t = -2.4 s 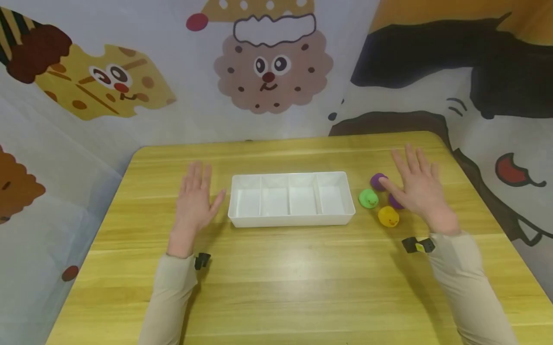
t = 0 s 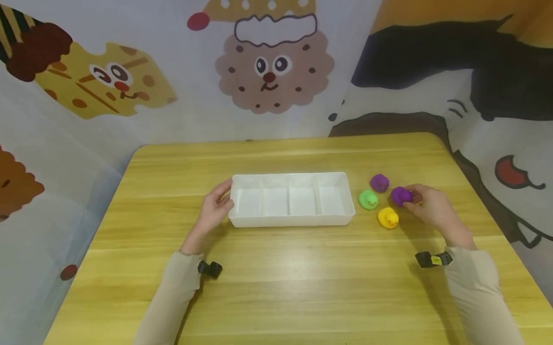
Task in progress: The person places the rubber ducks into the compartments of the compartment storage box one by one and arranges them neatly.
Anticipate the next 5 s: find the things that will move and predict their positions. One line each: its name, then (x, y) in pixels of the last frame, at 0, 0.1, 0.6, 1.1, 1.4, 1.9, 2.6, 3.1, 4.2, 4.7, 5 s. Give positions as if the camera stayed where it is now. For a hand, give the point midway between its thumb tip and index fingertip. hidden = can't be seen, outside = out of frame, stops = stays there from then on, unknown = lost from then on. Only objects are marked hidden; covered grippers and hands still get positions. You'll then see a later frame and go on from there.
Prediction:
purple rubber duck: (401, 196) (400, 195) (400, 189) (394, 186) (386, 183) (372, 176) (361, 166) (345, 162) (299, 166) (273, 174) (256, 179)
right hand: (409, 198) (409, 197) (406, 190) (399, 187) (392, 184) (378, 177) (367, 165) (352, 162) (302, 167) (274, 175) (256, 180)

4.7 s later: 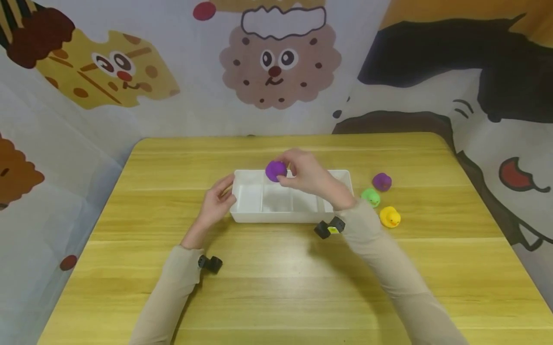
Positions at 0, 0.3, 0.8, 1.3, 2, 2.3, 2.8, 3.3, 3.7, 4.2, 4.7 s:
purple rubber duck: (276, 171) (259, 175) (247, 183) (243, 192) (243, 195) stops
right hand: (278, 172) (259, 176) (245, 186) (241, 195) (241, 197) (242, 190) (253, 172) (270, 165) (286, 165) (313, 168) (342, 175)

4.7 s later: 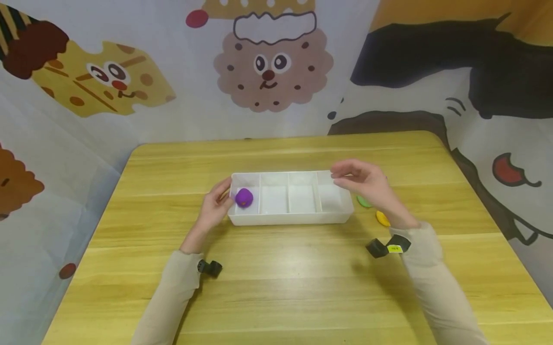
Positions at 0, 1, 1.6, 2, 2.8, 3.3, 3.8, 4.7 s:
yellow rubber duck: (382, 218) (382, 218) (386, 216) (386, 216) (387, 211) (388, 206) (389, 198) (366, 181)
right hand: (337, 176) (388, 202) (390, 212) (390, 214) (392, 210) (394, 204) (393, 195) (370, 177)

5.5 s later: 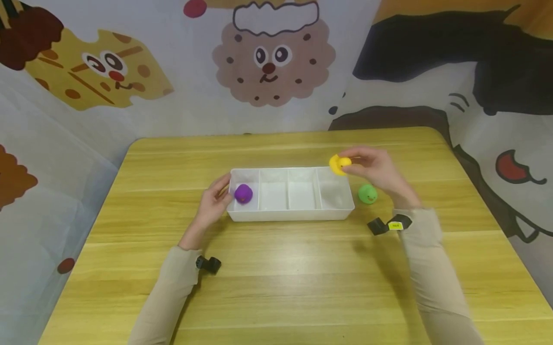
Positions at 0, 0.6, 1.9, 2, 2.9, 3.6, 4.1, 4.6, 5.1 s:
yellow rubber duck: (340, 165) (316, 161) (274, 184) (273, 186) (271, 191) stops
right hand: (343, 162) (319, 159) (272, 183) (271, 185) (266, 192) (266, 194) (268, 194) (268, 196) (271, 185)

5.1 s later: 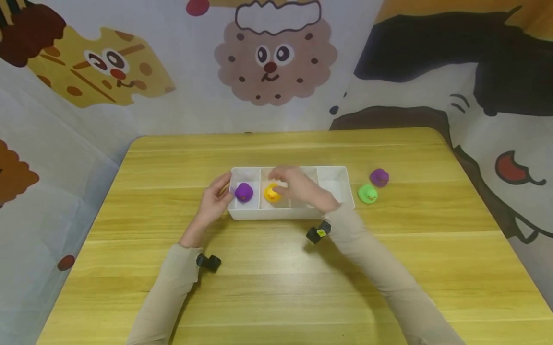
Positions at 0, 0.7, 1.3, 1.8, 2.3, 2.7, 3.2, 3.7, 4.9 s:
right hand: (271, 184) (290, 175) (312, 169) (334, 164) (355, 165) (367, 170) (373, 181) (373, 189) (374, 189)

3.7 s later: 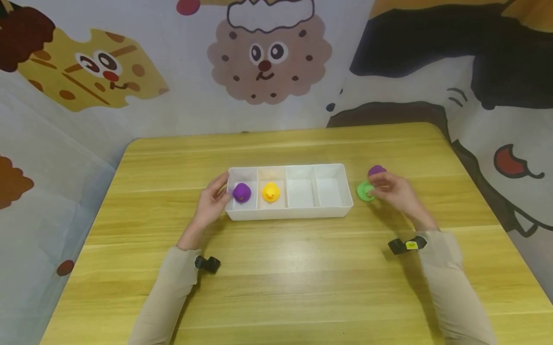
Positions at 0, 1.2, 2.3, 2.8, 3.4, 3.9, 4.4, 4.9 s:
green rubber duck: (365, 191) (367, 189) (363, 173) (350, 169) (325, 169) (305, 174) (298, 184) (295, 189)
right hand: (371, 186) (372, 186) (370, 171) (357, 168) (332, 169) (311, 174) (301, 184) (296, 188)

